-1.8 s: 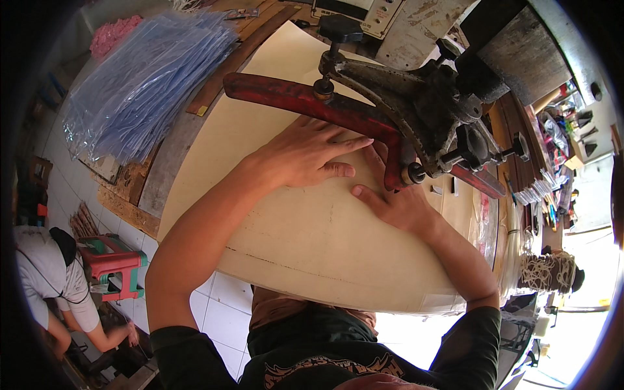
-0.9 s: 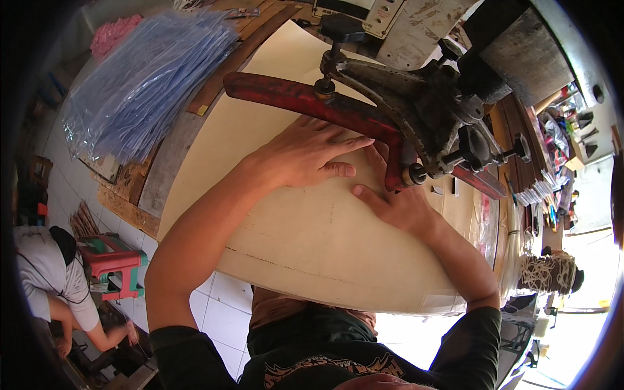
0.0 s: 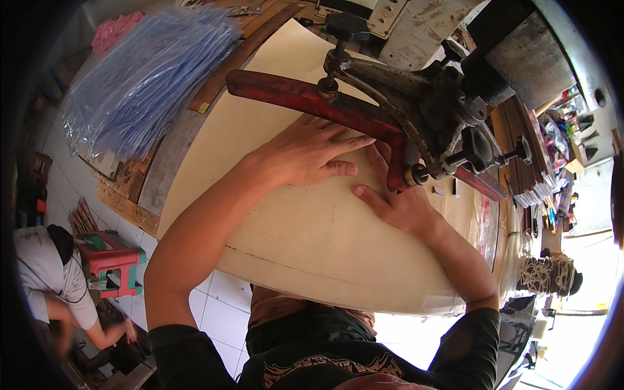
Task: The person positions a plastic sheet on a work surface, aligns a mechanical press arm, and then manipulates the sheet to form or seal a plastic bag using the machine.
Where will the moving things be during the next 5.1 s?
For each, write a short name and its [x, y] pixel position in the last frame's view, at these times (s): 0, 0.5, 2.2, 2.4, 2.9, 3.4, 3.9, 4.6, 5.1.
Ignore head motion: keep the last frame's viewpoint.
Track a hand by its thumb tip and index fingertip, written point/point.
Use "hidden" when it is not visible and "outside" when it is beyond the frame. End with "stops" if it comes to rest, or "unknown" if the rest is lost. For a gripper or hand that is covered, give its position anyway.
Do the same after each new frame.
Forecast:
left hand: [353, 174]/[369, 139] [353, 176]/[369, 139] [349, 167]/[347, 134] [349, 167]/[348, 133] [351, 175]/[363, 129] [351, 183]/[363, 135] stops
right hand: [357, 193]/[370, 139] [357, 192]/[371, 140] [358, 194]/[371, 140] [358, 193]/[372, 140] [358, 193]/[376, 174] [358, 192]/[372, 173] [356, 191]/[369, 162] [357, 192]/[377, 178] [357, 192]/[384, 185]

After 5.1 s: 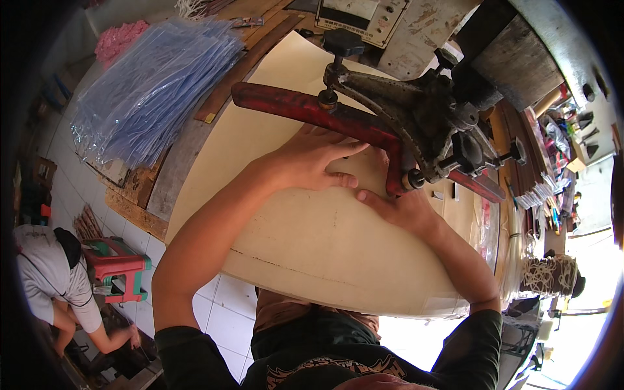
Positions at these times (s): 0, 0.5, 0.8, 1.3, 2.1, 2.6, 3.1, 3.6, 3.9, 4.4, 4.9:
clear plastic bag: hidden hidden hidden hidden [142, 72] [89, 81] [272, 191] [382, 282] [378, 290] [372, 298] [375, 308]
left hand: [353, 188]/[362, 144] [352, 188]/[363, 142] [354, 182]/[364, 138] [313, 198]/[323, 166] [142, 62]/[142, 69] [124, 116]/[119, 81] [291, 252]/[254, 204] [295, 237]/[279, 198] [306, 238]/[284, 195] [299, 236]/[289, 209] [305, 260]/[301, 263]
right hand: [358, 198]/[385, 191] [358, 198]/[386, 192] [359, 193]/[379, 175] [396, 237]/[398, 200] [415, 282]/[424, 250] [393, 301]/[385, 239] [344, 170]/[320, 157] [438, 287]/[438, 266] [457, 261]/[470, 244] [453, 268]/[461, 266] [461, 288]/[463, 278]

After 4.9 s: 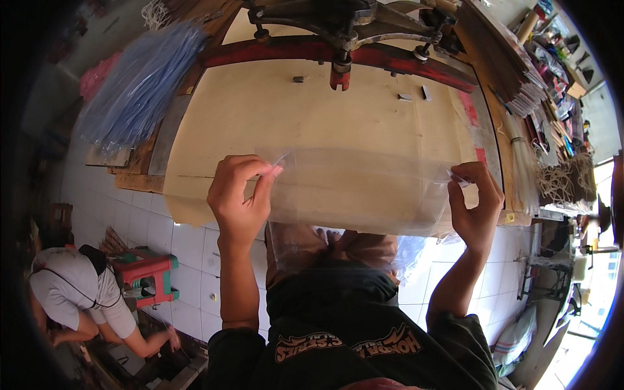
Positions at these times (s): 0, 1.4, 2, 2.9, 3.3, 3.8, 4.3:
clear plastic bag: [356, 207] [359, 225] [372, 220] [354, 286] [365, 263] [353, 215] [352, 218]
left hand: [275, 168]/[265, 164] [303, 212]/[297, 212] [305, 209]/[300, 207] [315, 303]/[326, 298] [289, 274]/[311, 256] [283, 175]/[299, 175] [277, 172]/[289, 187]
right hand: [457, 183]/[454, 167] [417, 221]/[433, 215] [430, 216]/[438, 209] [416, 288]/[407, 286] [444, 251]/[431, 244] [440, 189]/[421, 180] [443, 218]/[425, 191]

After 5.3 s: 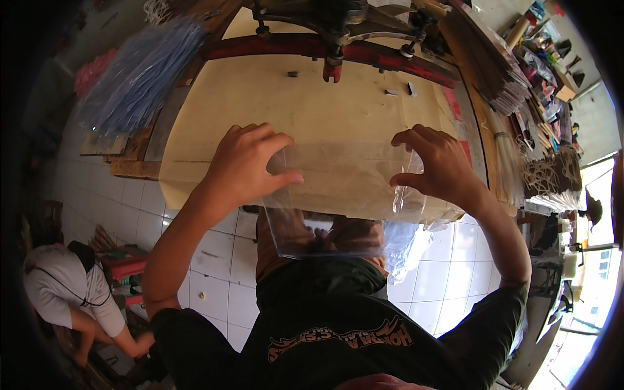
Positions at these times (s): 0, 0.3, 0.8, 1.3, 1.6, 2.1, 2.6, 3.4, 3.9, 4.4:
clear plastic bag: [341, 195] [341, 199] [342, 202] [345, 204] [356, 213] [354, 215] [346, 208] [347, 201] [347, 198] [351, 196]
left hand: [295, 180]/[285, 146] [295, 185]/[286, 157] [298, 189]/[288, 164] [298, 193]/[286, 174] [297, 203]/[285, 188] [294, 204]/[281, 189] [294, 198]/[280, 180] [297, 159]/[290, 134] [295, 166]/[284, 136] [292, 167]/[285, 136]
right hand: [396, 182]/[399, 146] [394, 181]/[393, 147] [397, 186]/[385, 154] [391, 189]/[379, 153] [380, 167]/[376, 177] [369, 167]/[371, 180] [393, 193]/[389, 173] [396, 162]/[396, 159] [397, 161]/[405, 135] [416, 160]/[413, 145]

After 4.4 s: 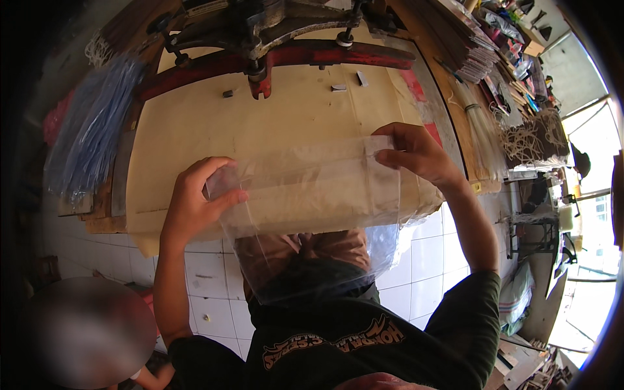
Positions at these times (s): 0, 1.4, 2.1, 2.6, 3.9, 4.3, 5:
left hand: [245, 196]/[231, 164] [240, 201]/[226, 170] [240, 202]/[226, 169] [246, 218]/[228, 171] [249, 207]/[233, 165] stops
right hand: [377, 158]/[373, 140] [368, 155]/[362, 139] [377, 157]/[372, 142] [393, 156]/[383, 142] [400, 148]/[387, 146] [399, 153]/[387, 145] [399, 160]/[385, 145]

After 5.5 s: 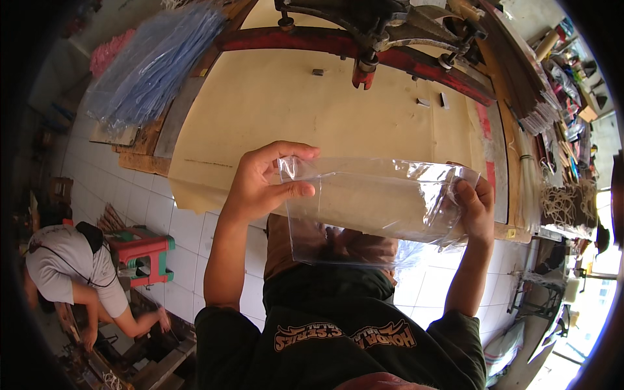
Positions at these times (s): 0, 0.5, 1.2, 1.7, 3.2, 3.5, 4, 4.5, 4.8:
clear plastic bag: [372, 208] [368, 208] [375, 204] [372, 201] [361, 204] [362, 212] [372, 218] [373, 198] [366, 192]
left hand: [314, 194]/[308, 153] [308, 186]/[302, 163] [286, 157]/[281, 141] [281, 160]/[274, 143] [275, 188]/[261, 167] [275, 183]/[263, 165] [282, 184]/[271, 165] [305, 162]/[303, 147] [290, 146]/[293, 135]
right hand: [460, 182]/[446, 168] [458, 181]/[444, 169] [464, 207]/[442, 169] [457, 198]/[443, 173] [446, 208]/[442, 180] [452, 212]/[448, 186] [463, 218]/[460, 197] [466, 190]/[464, 186] [463, 170]/[460, 172]

